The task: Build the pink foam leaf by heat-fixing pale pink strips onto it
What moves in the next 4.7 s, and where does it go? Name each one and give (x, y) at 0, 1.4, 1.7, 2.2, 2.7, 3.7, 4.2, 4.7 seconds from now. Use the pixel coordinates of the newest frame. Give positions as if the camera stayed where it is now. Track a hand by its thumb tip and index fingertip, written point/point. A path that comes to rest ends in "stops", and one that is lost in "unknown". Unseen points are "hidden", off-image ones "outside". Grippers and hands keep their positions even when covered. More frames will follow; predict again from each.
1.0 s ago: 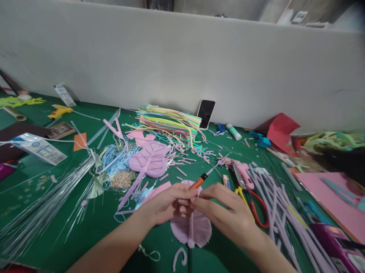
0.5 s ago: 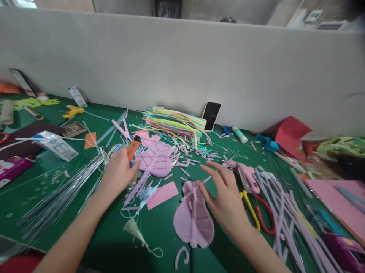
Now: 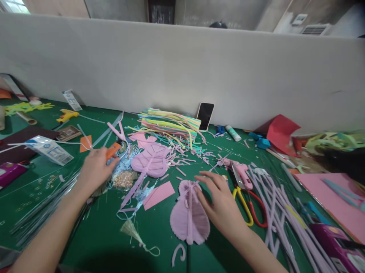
orange lighter with black tip: (113, 150) (162, 156) (174, 158) (196, 168) (199, 172) (198, 174) (197, 174) (200, 176)
pale green tassel: hidden (182, 170) (196, 174) (207, 173) (203, 180) (213, 172) (212, 174) (219, 185)
left hand: (117, 157)/(111, 157) (181, 171)/(173, 169) (193, 171)/(184, 173) (194, 171)/(194, 178) (200, 180)/(201, 181) (195, 178)/(196, 177) (194, 178)/(195, 177) (197, 180)/(198, 179)
right hand: (198, 189)/(195, 179) (185, 163)/(183, 164) (199, 171)/(197, 172) (222, 164)/(212, 162) (217, 168)/(214, 171) (223, 167)/(218, 165) (217, 172)/(215, 165) (216, 171)/(210, 166)

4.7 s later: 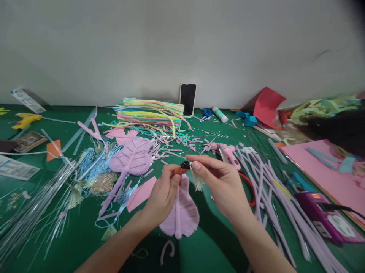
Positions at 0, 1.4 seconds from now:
orange lighter with black tip: (181, 169) (172, 171)
pale green tassel: (197, 180) (183, 186)
left hand: (177, 175)/(180, 172) (169, 173)/(184, 182)
right hand: (193, 164)/(187, 159) (183, 178)/(178, 172)

